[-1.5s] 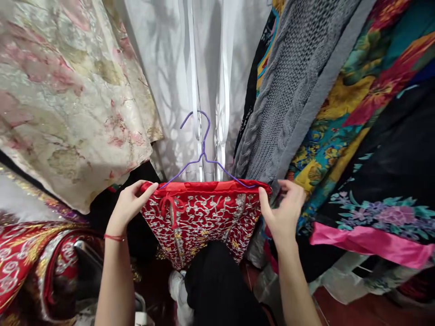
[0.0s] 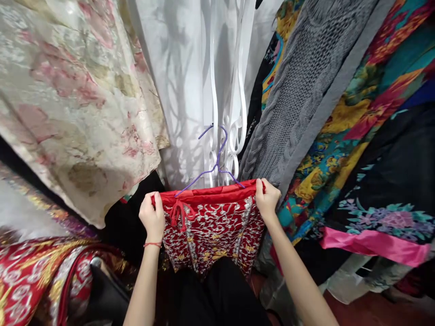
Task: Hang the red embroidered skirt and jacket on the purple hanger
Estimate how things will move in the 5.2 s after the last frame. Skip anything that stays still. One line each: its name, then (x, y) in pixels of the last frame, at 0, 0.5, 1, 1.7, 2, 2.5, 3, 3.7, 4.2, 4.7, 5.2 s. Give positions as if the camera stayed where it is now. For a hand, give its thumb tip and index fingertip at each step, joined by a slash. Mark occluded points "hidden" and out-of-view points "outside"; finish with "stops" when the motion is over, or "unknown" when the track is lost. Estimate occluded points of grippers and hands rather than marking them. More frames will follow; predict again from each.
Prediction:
red embroidered skirt: (209, 226) (219, 233) (223, 235) (225, 225) (224, 232) (231, 233) (231, 233) (231, 233) (230, 231) (223, 237) (225, 244)
red and gold embroidered jacket: (48, 276) (48, 276) (48, 276) (48, 276) (48, 276) outside (24, 300) (45, 292) (47, 299) stops
left hand: (157, 196)/(160, 198) (160, 199)/(163, 201) (158, 205)/(160, 208) (159, 204)/(162, 206) (153, 235)/(144, 220) outside outside outside (181, 220)/(180, 220) (161, 244)/(161, 245) (177, 214)/(179, 209)
right hand: (259, 181)/(263, 194) (267, 184)/(270, 197) (266, 188)/(269, 199) (270, 192)/(268, 198) (256, 209)/(267, 193) (57, 319)/(30, 306) (96, 297)/(104, 256) (100, 301)/(119, 261) (192, 223)/(194, 226) (318, 204)/(287, 211) (188, 222)/(180, 206)

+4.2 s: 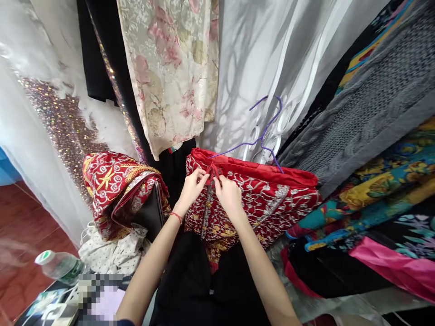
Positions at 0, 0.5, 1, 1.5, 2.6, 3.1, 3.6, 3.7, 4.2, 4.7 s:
red embroidered skirt: (248, 199) (241, 199) (241, 203) (244, 198) (247, 194) (240, 207) (238, 222) (239, 223) (243, 223) (237, 219)
left hand: (209, 175)/(207, 175) (187, 189)/(187, 191) (208, 167)/(210, 165) (211, 168)/(211, 168) (212, 166)/(213, 166) (214, 169)/(213, 168) (213, 173)/(214, 171) (211, 172)/(213, 170) (202, 163)/(208, 164) (194, 184)/(192, 178)
right hand: (217, 180)/(217, 185) (363, 189)/(319, 187) (215, 175)/(211, 162) (216, 172)/(213, 164) (217, 172)/(214, 164) (219, 172)/(216, 166) (221, 177)/(218, 170) (217, 174)/(215, 167) (218, 190)/(217, 188) (237, 192)/(233, 194)

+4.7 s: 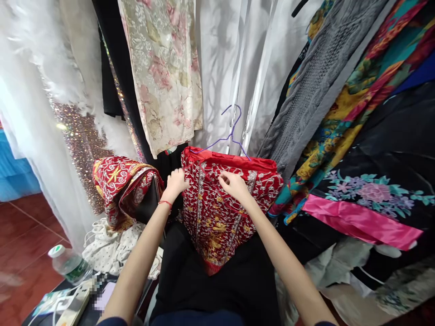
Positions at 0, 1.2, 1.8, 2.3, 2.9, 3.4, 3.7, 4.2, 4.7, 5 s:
red embroidered skirt: (223, 201) (227, 193) (232, 195) (234, 196) (234, 195) (233, 196) (234, 196) (236, 200) (230, 200) (226, 201)
left hand: (187, 177)/(185, 173) (198, 160)/(196, 165) (203, 164)/(201, 163) (201, 156)/(200, 159) (204, 162)/(201, 165) (202, 162)/(200, 166) (202, 163)/(199, 167) (198, 162)/(198, 167) (199, 160)/(197, 163) (190, 165)/(194, 163)
right hand: (220, 178)/(218, 181) (200, 170)/(202, 171) (203, 171)/(203, 174) (205, 194)/(205, 194) (205, 175)/(206, 175) (211, 181)/(208, 180) (208, 182)/(206, 181) (203, 200)/(200, 205) (257, 162)/(256, 167) (261, 155)/(261, 158)

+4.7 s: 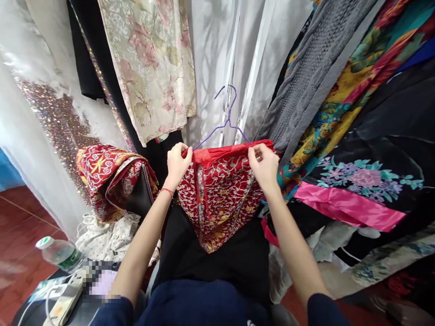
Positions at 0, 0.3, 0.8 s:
left hand: (189, 149)/(187, 153) (180, 154)/(184, 152) (171, 156)/(169, 154)
right hand: (249, 150)/(248, 155) (254, 143)/(254, 146) (263, 157)/(260, 157)

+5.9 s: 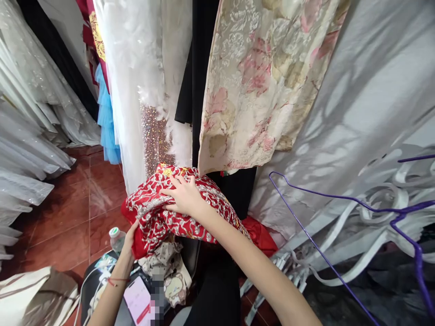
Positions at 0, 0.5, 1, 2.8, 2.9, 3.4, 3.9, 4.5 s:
red embroidered skirt: (184, 210) (173, 212) (190, 203) outside outside outside outside outside
purple wire hanger: (394, 217) (394, 217) (394, 217) (394, 217) (394, 217) (393, 216) (398, 221) (424, 232)
left hand: (142, 222)/(146, 217) (108, 218)/(122, 211) (172, 155)/(175, 151) unknown
right hand: (164, 208)/(162, 192) (161, 202)/(161, 190) (203, 204)/(217, 161) outside outside outside outside outside

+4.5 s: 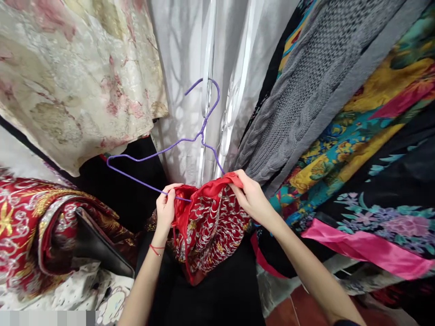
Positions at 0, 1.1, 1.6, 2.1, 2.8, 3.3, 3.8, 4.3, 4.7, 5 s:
red embroidered skirt: (207, 226) (198, 226) (189, 223) (190, 223) (207, 228) (203, 219) (204, 215) (205, 212) (211, 209) (209, 208)
purple wire hanger: (200, 143) (207, 142) (207, 140) (206, 141) (215, 140) (211, 137) (211, 137) (214, 131) (215, 137) (214, 137)
left hand: (174, 187)/(181, 186) (134, 168)/(133, 172) (100, 162)/(104, 159) (94, 148)/(95, 157) (173, 170)/(165, 175) (140, 173)/(140, 184) (94, 157)/(108, 171) (160, 164)/(157, 169) (166, 166)/(157, 161) (162, 169)/(160, 157)
right hand: (230, 181)/(227, 182) (242, 185)/(238, 188) (241, 193)/(232, 183) (250, 200)/(239, 188) (264, 192)/(256, 183) (224, 199)/(213, 189) (206, 173)/(205, 177) (195, 154)/(189, 158) (178, 152)/(178, 154) (175, 159)/(178, 153)

